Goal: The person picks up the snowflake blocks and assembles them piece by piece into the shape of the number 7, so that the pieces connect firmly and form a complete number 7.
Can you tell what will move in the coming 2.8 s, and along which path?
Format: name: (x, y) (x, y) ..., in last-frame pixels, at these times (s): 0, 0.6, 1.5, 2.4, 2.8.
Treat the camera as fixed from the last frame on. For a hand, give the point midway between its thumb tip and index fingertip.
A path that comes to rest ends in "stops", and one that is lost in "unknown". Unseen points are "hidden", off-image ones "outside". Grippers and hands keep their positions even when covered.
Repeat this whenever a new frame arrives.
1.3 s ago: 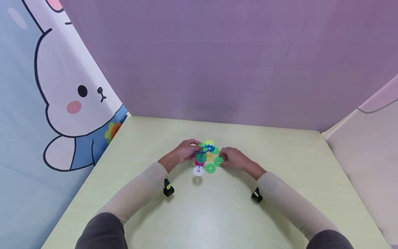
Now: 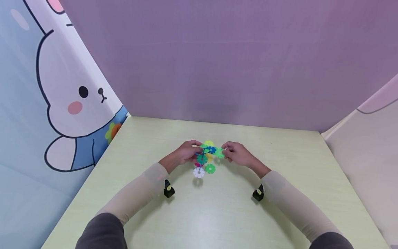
right hand: (221, 151) (220, 150) (219, 150) (217, 152) (218, 143)

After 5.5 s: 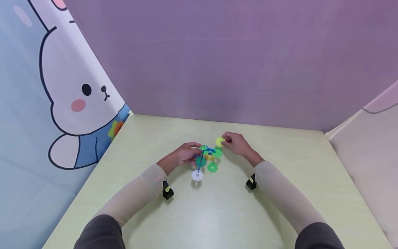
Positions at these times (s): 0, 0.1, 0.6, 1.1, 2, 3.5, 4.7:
multicolored snowflake block assembly: (201, 160) (201, 160) (202, 159) (203, 159) (205, 159) (205, 165) (210, 175)
pale yellow snowflake block: (220, 142) (221, 143) (226, 151) (228, 153) (228, 151) (225, 151) (218, 152)
left hand: (202, 150) (202, 150) (202, 149) (202, 149) (205, 149) (213, 148) (217, 155)
right hand: (220, 141) (222, 143) (227, 152) (228, 155) (227, 154) (224, 154) (217, 155)

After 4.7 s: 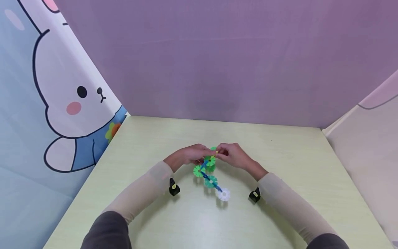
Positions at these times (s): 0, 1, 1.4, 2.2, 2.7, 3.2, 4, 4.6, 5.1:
multicolored snowflake block assembly: (208, 176) (194, 176) (190, 175) (183, 172) stops
green snowflake block: (210, 160) (201, 165) (198, 164) hidden hidden hidden hidden hidden hidden
pale yellow snowflake block: (215, 153) (207, 159) (207, 159) (205, 158) stops
green snowflake block: (211, 167) (211, 167) (211, 167) (211, 167) (209, 169) (209, 168) (213, 161) (214, 159) (212, 158)
left hand: (214, 156) (201, 160) (204, 161) (203, 160) (202, 160) (202, 159) stops
right hand: (215, 156) (215, 155) (217, 155) (214, 164) (211, 169) (210, 168) (214, 163) (214, 158) (213, 157)

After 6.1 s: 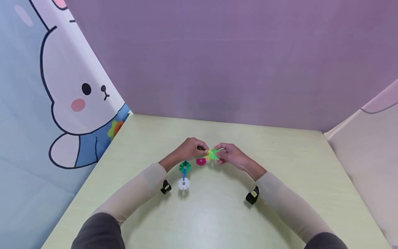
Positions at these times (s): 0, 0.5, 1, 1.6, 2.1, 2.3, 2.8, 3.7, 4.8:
green snowflake block: (216, 151) (216, 151) (216, 151) (215, 150) (217, 149) (218, 149) (220, 154) (222, 156) (221, 158)
right hand: (214, 154) (215, 152) (215, 151) (214, 150) (215, 150) (217, 150) (220, 153) (222, 158) (220, 161)

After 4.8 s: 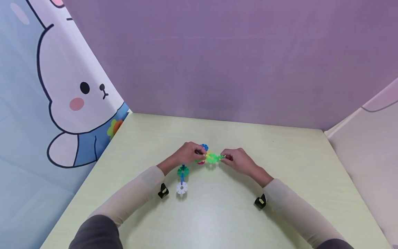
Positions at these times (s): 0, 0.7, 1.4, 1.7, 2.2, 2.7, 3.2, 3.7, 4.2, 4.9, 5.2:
multicolored snowflake block assembly: (183, 171) (184, 171) (183, 172) (182, 175) (181, 176) (181, 178) (181, 180) (181, 180) (180, 179) (179, 177) (179, 176)
pale yellow snowflake block: (206, 156) (207, 156) (206, 157) (207, 159) (206, 161) (205, 162) (206, 166) (206, 165) (204, 165) (203, 161) (202, 159)
green snowflake block: (212, 158) (213, 159) (212, 160) (212, 162) (211, 164) (210, 165) (211, 168) (211, 168) (209, 167) (208, 163) (207, 161)
green snowflake block: (221, 158) (220, 157) (219, 159) (220, 161) (219, 163) (219, 166) (219, 168) (219, 168) (217, 167) (216, 162) (215, 160)
golden yellow snowflake block: (210, 154) (210, 154) (210, 154) (210, 154) (210, 154) (210, 154) (209, 154) (210, 152) (212, 149) (222, 154) (224, 157)
left hand: (205, 158) (206, 157) (205, 160) (205, 162) (204, 163) (204, 165) (204, 168) (204, 168) (203, 167) (201, 163) (201, 162)
right hand: (219, 161) (219, 160) (219, 161) (221, 152) (215, 147) (209, 153) (209, 155) (210, 152) (214, 150) (221, 153) (224, 155)

